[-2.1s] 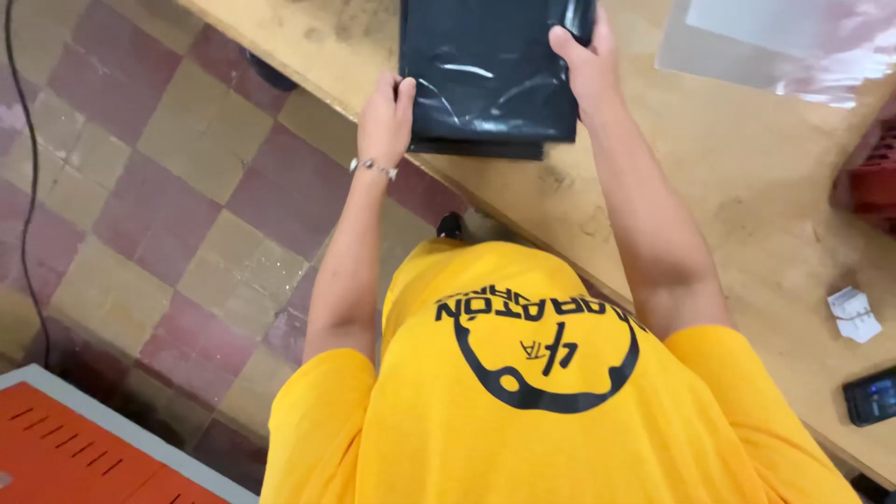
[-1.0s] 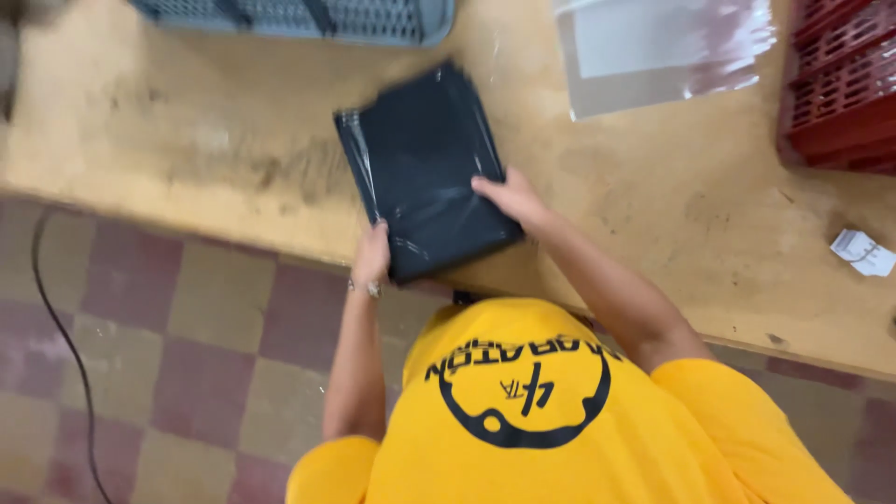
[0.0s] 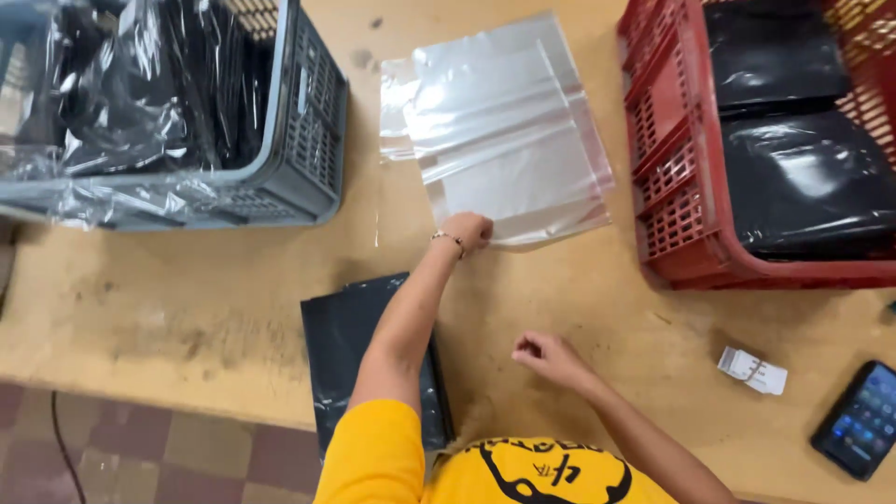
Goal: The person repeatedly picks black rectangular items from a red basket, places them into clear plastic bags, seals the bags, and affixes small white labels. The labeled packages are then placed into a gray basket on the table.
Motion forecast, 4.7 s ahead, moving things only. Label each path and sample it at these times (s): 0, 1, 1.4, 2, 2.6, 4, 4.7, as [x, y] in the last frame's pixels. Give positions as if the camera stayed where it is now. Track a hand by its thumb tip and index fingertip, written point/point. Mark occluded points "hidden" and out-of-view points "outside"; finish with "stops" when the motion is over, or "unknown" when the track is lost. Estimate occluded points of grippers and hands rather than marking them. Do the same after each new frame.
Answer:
clear plastic bag: [511, 168] [496, 210] [494, 212] [516, 236] [536, 243] [500, 220] [372, 314]
left hand: [487, 245]/[486, 238] [536, 246]/[536, 251] [522, 280]/[536, 281] [551, 334]/[569, 334] [434, 200]/[425, 193] [553, 392]/[577, 336] [369, 331]/[370, 332]
right hand: [513, 359]/[516, 351] [390, 163]/[391, 146] [417, 206]/[402, 166] [418, 190]/[419, 184] [420, 184]/[426, 183] [433, 165]/[433, 166] [406, 398]/[408, 395]

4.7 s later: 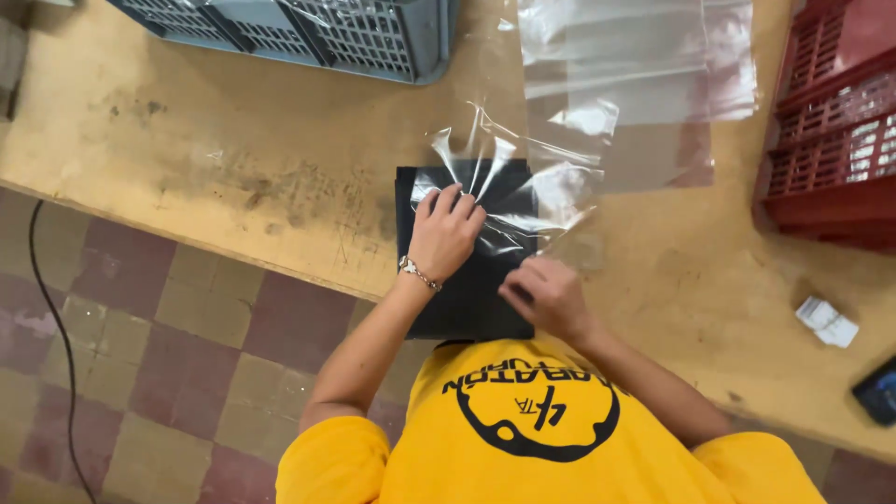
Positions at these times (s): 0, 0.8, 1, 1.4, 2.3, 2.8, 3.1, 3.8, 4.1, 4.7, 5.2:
stack of folded black plastic bags: [469, 255] [469, 255] [469, 255] [469, 255] [469, 255] [469, 255] [469, 255] [454, 250] stops
clear plastic bag: [511, 189] [460, 209] [460, 211] [466, 214] [457, 203] [434, 116] [435, 106] [436, 131] [429, 132] [426, 136] [436, 158]
left hand: [479, 212]/[477, 214] [448, 233]/[442, 237] [452, 239]/[447, 241] [434, 259]/[429, 256] [412, 238]/[392, 234] [386, 174]/[391, 157] [398, 182]/[397, 164] [401, 186]/[411, 190] [380, 171]/[389, 172] [394, 188]/[381, 193] [382, 202]/[371, 220]
right hand: [502, 288]/[506, 285] [448, 274]/[466, 242] [465, 251]/[470, 248] [488, 252]/[490, 245] [573, 199]/[586, 203] [522, 150]/[525, 153] [524, 155]/[512, 149] [524, 180]/[525, 186] [512, 163]/[509, 179] [489, 171]/[515, 170] [509, 173]/[523, 193]

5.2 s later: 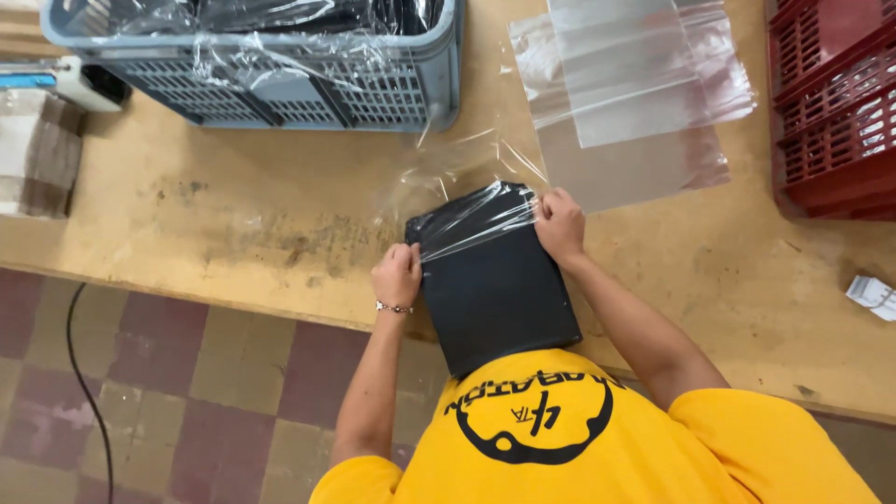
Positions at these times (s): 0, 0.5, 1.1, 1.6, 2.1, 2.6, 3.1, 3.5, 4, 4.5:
stack of folded black plastic bags: [494, 280] [489, 277] [489, 278] [496, 286] [475, 273] [519, 254] [541, 259] stops
clear plastic bag: [469, 196] [464, 202] [483, 259] [490, 267] [462, 244] [528, 261] [542, 264] stops
bundle of small white labels: [872, 295] [872, 295] [872, 295] [872, 295] [872, 295] [872, 295] [836, 295] [797, 320] [794, 336] [799, 335]
left hand: [416, 245]/[408, 264] [413, 265]/[407, 269] [436, 349]/[431, 355] [420, 333]/[414, 351] [311, 295]/[336, 340] [531, 370]/[520, 397] [740, 373]/[724, 373] [781, 321]/[796, 301] [773, 336]/[782, 322] [774, 340]/[775, 322]
right hand: [534, 201]/[551, 218] [531, 224]/[530, 224] [567, 315]/[555, 301] [576, 266]/[583, 268] [608, 64]/[635, 93] [647, 236]/[644, 238] [820, 306]/[845, 280] [759, 322]/[783, 298] [765, 333]/[779, 313] [770, 333]/[786, 312]

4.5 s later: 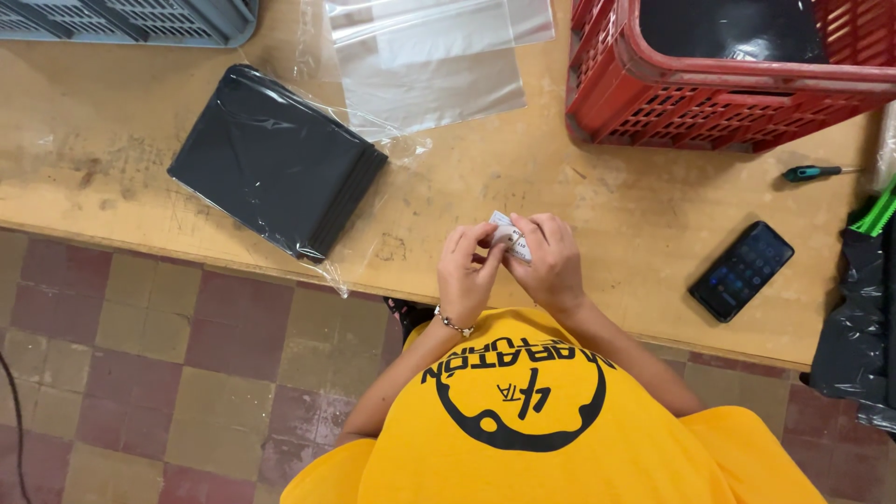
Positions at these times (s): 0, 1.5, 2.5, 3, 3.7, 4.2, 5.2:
bundle of small white labels: [510, 237] [524, 252] [510, 278] [512, 269] [513, 262] [521, 237] [574, 199]
single small white label: hidden hidden hidden hidden hidden [536, 255] [446, 256]
left hand: [501, 244]/[494, 225] [516, 256]/[522, 236] [511, 269]/[504, 257] [519, 282]/[508, 257] [508, 271]/[498, 268] [523, 262]/[516, 264] [370, 254]/[355, 234]
right hand: [504, 240]/[515, 218] [509, 285]/[521, 214] [505, 306]/[497, 227] [504, 289]/[497, 223] [500, 282]/[500, 222] [502, 261]/[509, 225] [447, 257]/[442, 250]

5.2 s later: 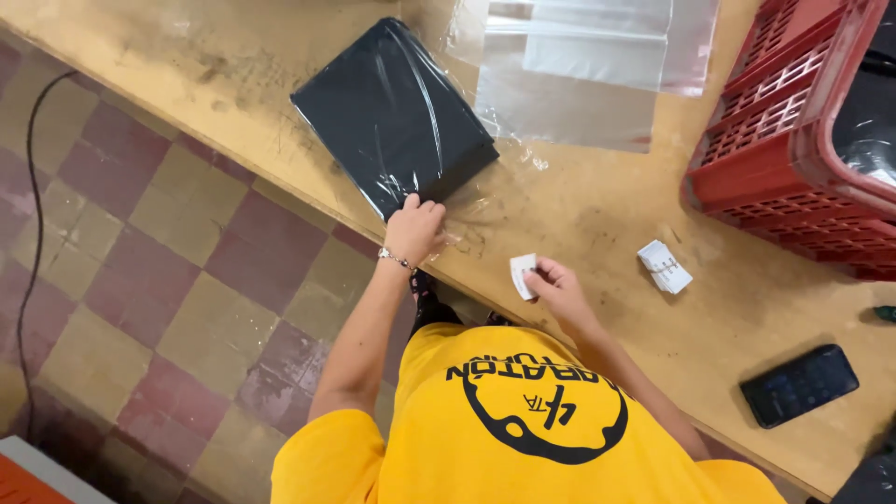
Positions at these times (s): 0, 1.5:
stack of folded black plastic bags: [395, 120] [370, 124]
clear plastic bag: [406, 133] [379, 143]
single small white label: [524, 276] [389, 128]
left hand: [443, 243]/[438, 220] [379, 221]/[368, 230]
right hand: [523, 277]/[521, 269] [523, 150]/[532, 146]

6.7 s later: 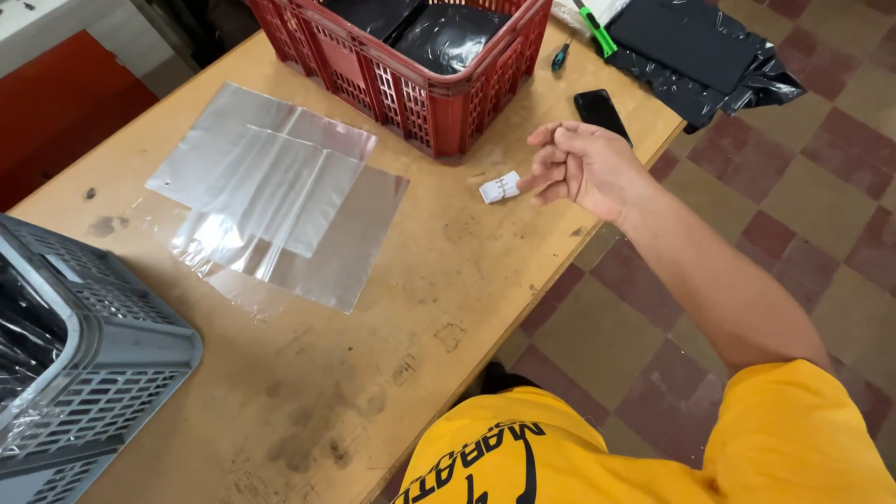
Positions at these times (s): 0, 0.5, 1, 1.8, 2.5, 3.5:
right hand: [556, 131]/[534, 140] [566, 123]/[517, 136] [556, 217]/[546, 196] [429, 128]/[415, 134] [476, 123]/[433, 127] [406, 89]/[398, 91]

